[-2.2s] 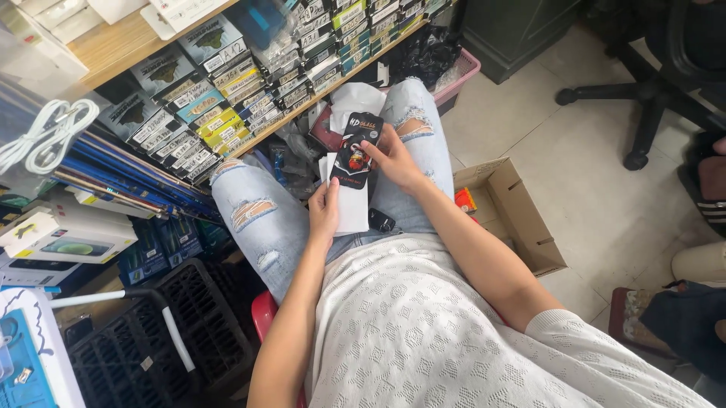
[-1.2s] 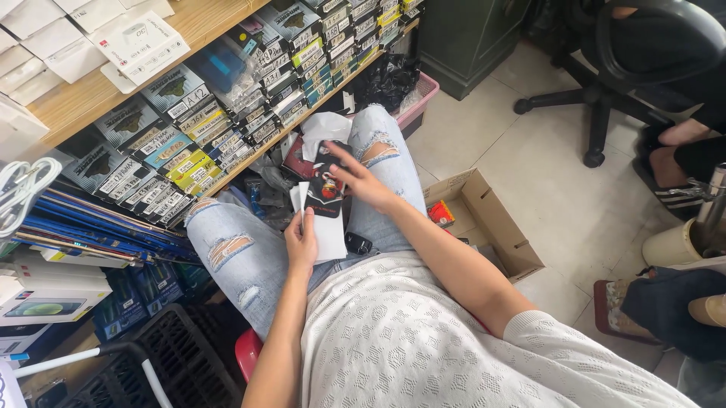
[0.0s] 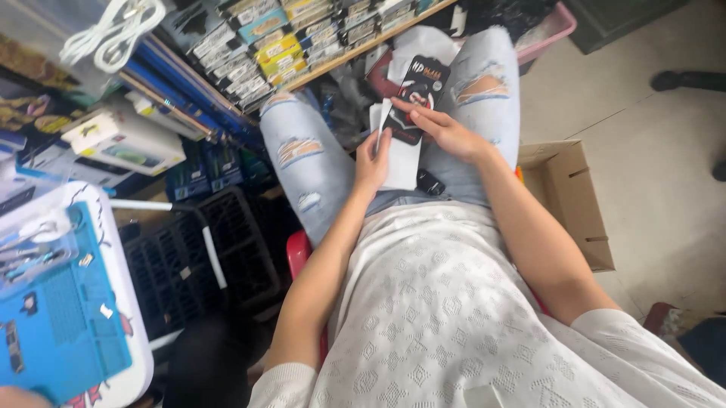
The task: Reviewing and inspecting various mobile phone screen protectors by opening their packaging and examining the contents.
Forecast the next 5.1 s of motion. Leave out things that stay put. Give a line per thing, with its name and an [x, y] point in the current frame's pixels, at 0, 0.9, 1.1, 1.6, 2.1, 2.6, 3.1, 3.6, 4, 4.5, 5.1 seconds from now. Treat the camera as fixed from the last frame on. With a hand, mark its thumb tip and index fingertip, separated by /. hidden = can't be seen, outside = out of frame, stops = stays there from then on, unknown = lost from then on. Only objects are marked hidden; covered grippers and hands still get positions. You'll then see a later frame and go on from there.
black HD Glass screen protector with red logo: [415, 100] [400, 89] [402, 92] [408, 97] [402, 91] [420, 102] [425, 107] [420, 100] [412, 98] [416, 95] [427, 85]
left hand: [389, 130]/[395, 124] [375, 125]/[388, 128] [378, 126]/[392, 131] [381, 129]/[393, 132] [377, 126]/[390, 127] [389, 131]/[401, 135] [397, 134]/[408, 133] [392, 132]/[403, 133] [385, 128]/[399, 131] [387, 129]/[399, 126] [384, 128]/[395, 139]
right hand: [412, 111]/[395, 101] [403, 128]/[383, 133] [411, 113]/[391, 127] [421, 98]/[404, 87] [412, 114]/[399, 118] [415, 110]/[404, 90] [430, 94]/[435, 61] [412, 116]/[397, 103] [407, 127]/[392, 105] [429, 97]/[447, 65] [431, 93]/[441, 94]

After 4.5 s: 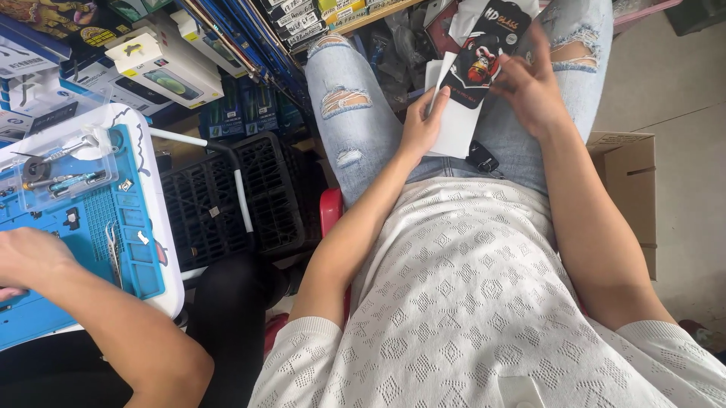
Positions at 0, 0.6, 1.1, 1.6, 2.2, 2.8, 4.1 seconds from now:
black HD Glass screen protector with red logo: [485, 54] [503, 44] [532, 25] [502, 32] [488, 58] [471, 104] hidden
white translucent sleeve: [456, 118] [453, 122] [460, 123] [459, 122] [461, 126] [471, 102] [586, 220]
stack of white-sleeved screen protectors: [444, 112] [439, 108] [449, 107] [446, 107] [448, 110] [442, 106] [459, 118]
left hand: [446, 90]/[458, 89] [443, 89]/[452, 103] [456, 94]/[464, 99] [451, 91]/[462, 95] [454, 93]/[462, 94] [453, 92]/[457, 97] [467, 107]/[473, 108]
right hand: [502, 58]/[529, 22] [505, 54]/[518, 57] [526, 39]/[537, 38] [496, 57]/[498, 46] [494, 64]/[511, 27] [498, 61]/[492, 52] [575, 230]/[581, 229]

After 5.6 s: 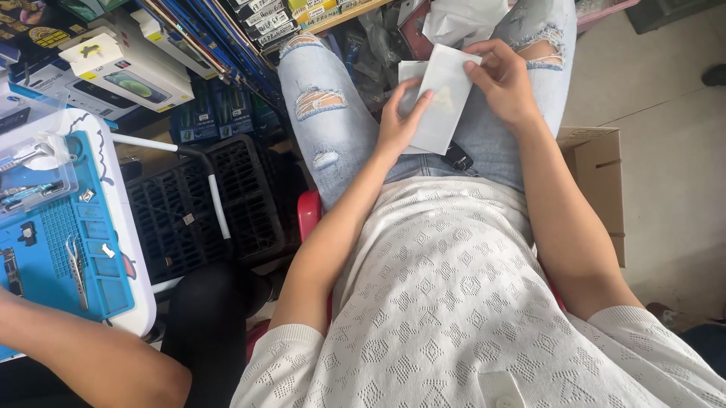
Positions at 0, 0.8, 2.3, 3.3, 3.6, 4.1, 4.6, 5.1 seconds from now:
black screen protector with gold logo: [445, 101] [442, 109] [511, 28] [451, 50] [457, 54] stops
white translucent sleeve: [445, 101] [442, 109] [435, 110] [430, 124] [432, 127] stops
stack of white-sleeved screen protectors: [416, 102] [423, 101] [425, 109] [426, 116] [428, 119] stops
left hand: [429, 93]/[426, 80] [437, 101]/[444, 96] [434, 91]/[433, 111] [430, 87]/[431, 111] [437, 86]/[439, 107] [437, 89]/[438, 113] stops
right hand: [467, 62]/[465, 55] [466, 68]/[465, 70] [541, 25]/[529, 23] [440, 93]/[423, 69] [456, 72]/[436, 59] [453, 73]/[444, 41] [464, 61]/[449, 43] [442, 85]/[430, 54]

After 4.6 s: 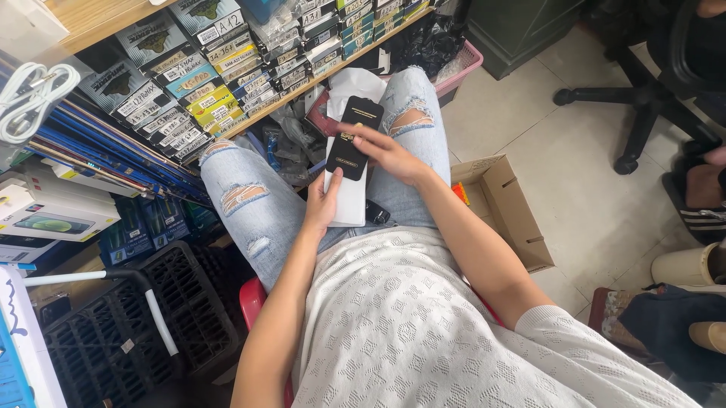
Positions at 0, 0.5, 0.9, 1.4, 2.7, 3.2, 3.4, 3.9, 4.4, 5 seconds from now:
black screen protector with gold logo: [354, 138] [349, 137] [352, 137] [356, 139] [346, 134] [340, 134] [325, 132] [344, 135] [348, 136] [359, 141]
white translucent sleeve: [348, 197] [347, 197] [349, 196] [349, 199] [346, 191] [343, 190] [335, 188] [344, 193] [347, 194] [352, 198]
stack of white-sleeved screen protectors: [344, 192] [342, 191] [343, 191] [344, 194] [341, 187] [338, 187] [331, 184] [339, 189] [342, 190] [348, 195]
left hand: [343, 164]/[348, 182] [340, 165]/[347, 181] [341, 168]/[347, 184] [345, 165]/[350, 185] [333, 169]/[343, 169] [328, 167]/[339, 170] [321, 163]/[332, 177] [334, 162]/[343, 178] [335, 170]/[345, 172] [344, 173]/[354, 172]
right hand: [354, 138]/[339, 126] [340, 160]/[325, 138] [346, 154]/[330, 154] [352, 139]/[344, 113] [350, 147]/[334, 143] [353, 142]/[339, 123] [342, 166]/[327, 160] [355, 133]/[344, 116] [345, 166]/[327, 146] [368, 124]/[364, 99]

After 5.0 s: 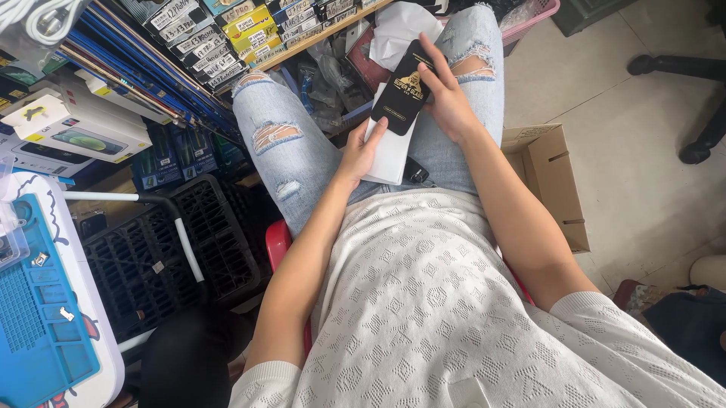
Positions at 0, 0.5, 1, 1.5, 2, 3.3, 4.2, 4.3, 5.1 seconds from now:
black screen protector with gold logo: [406, 86] [399, 80] [399, 81] [375, 72] [403, 86] [402, 72] [413, 57] [426, 45] [405, 69]
white translucent sleeve: [389, 151] [384, 146] [386, 146] [375, 139] [387, 150] [388, 140] stops
stack of white-sleeved screen protectors: [385, 146] [380, 141] [381, 142] [371, 134] [383, 145] [385, 134] [373, 133] stops
left hand: [385, 121]/[394, 122] [382, 113]/[387, 132] [383, 110]/[389, 130] [364, 109]/[373, 125] [381, 120]/[391, 120] [393, 109]/[395, 123] [371, 112]/[376, 112] [380, 115]/[379, 112] [376, 113]/[387, 115]
right hand: [420, 66]/[420, 36] [387, 116]/[369, 107] [409, 72]/[418, 31] [383, 117]/[369, 118] [415, 69]/[427, 32] [410, 71]/[409, 78] [426, 54]/[428, 58] [437, 53]/[437, 51] [413, 74]/[406, 67]

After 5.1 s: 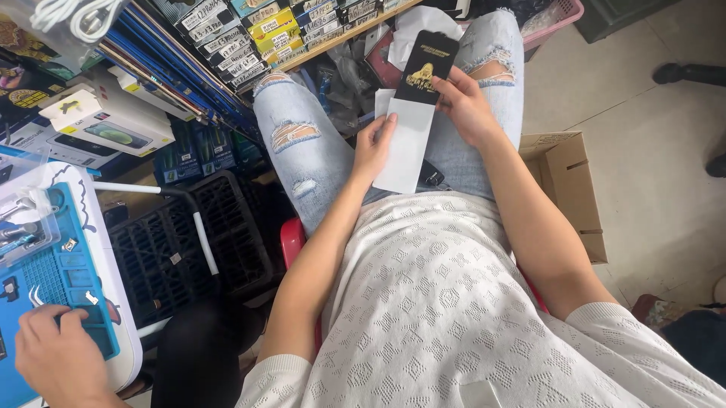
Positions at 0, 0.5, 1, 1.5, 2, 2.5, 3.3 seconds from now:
black screen protector with gold logo: [424, 75] [420, 85] [408, 108] [401, 142] [403, 136] [409, 116] hidden
white translucent sleeve: [404, 145] [405, 147] [403, 146] [400, 145] [403, 138] [409, 116] [563, 154]
stack of white-sleeved screen protectors: [390, 131] [389, 132] [388, 132] [385, 129] [387, 131] [391, 138] [404, 142]
left hand: [394, 118]/[405, 120] [395, 120]/[404, 120] [393, 118]/[403, 122] [388, 114]/[399, 121] [386, 113]/[397, 119] [382, 113]/[397, 123] [403, 127]/[414, 133]
right hand: [433, 79]/[426, 73] [435, 79]/[442, 47] [430, 84]/[422, 81] [415, 95]/[412, 101] [417, 97]/[413, 96] [430, 81]/[430, 76] [598, 157]/[590, 152]

